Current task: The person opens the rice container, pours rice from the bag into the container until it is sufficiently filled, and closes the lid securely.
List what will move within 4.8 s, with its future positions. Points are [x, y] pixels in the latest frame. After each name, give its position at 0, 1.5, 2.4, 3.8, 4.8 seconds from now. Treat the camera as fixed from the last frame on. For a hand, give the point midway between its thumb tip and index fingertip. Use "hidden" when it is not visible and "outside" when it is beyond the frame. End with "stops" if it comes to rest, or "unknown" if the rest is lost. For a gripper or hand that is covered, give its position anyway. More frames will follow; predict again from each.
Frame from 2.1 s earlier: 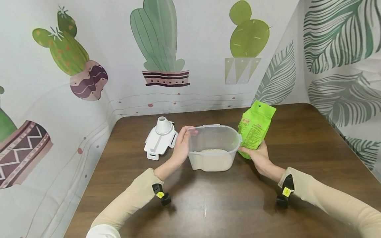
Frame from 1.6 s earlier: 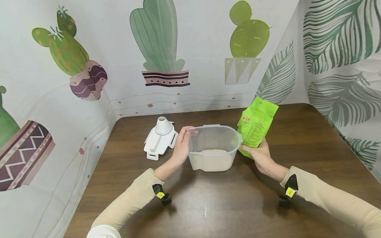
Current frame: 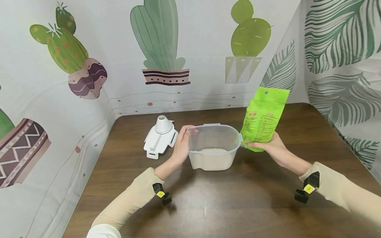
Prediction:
green rice bag: [264, 119] [252, 114] [241, 115] [234, 117] [231, 119]
right hand: [251, 137] [255, 134] [252, 131] [249, 130] [248, 129]

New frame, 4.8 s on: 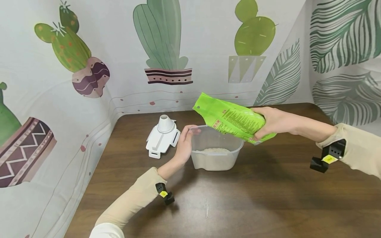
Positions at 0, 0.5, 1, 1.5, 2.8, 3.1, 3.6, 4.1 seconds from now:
green rice bag: [235, 119] [233, 119] [232, 120] [231, 122] [230, 124] stops

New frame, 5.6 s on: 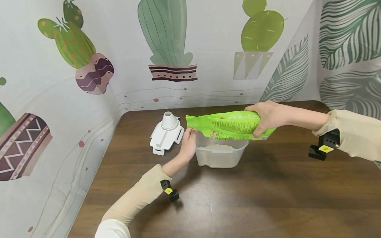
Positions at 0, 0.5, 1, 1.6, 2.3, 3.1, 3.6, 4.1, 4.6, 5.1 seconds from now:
right hand: [252, 128] [252, 129] [252, 130] [250, 131] [255, 127] stops

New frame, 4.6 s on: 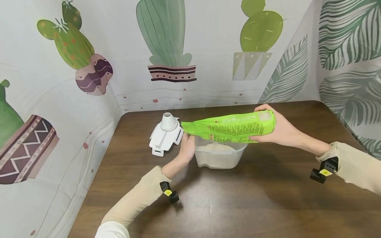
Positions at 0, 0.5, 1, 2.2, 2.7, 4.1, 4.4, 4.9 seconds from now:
right hand: [255, 127] [255, 126] [255, 126] [258, 121] stops

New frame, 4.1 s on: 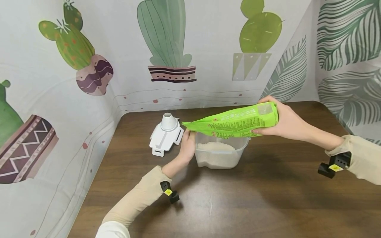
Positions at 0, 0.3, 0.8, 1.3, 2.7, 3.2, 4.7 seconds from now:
green rice bag: [233, 122] [233, 122] [234, 121] [236, 120] [238, 120] [240, 119] [241, 119]

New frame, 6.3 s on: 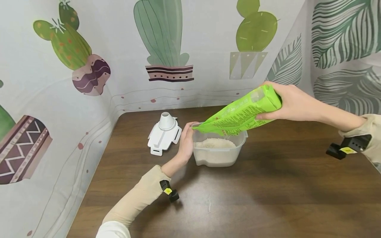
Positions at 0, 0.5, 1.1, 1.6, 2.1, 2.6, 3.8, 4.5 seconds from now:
green rice bag: [239, 112] [238, 111] [238, 109] [237, 107] [238, 108] [240, 115] [238, 122] [239, 116]
right hand: [259, 107] [257, 105] [254, 101] [255, 89] [256, 88] [258, 103] [254, 114] [259, 114]

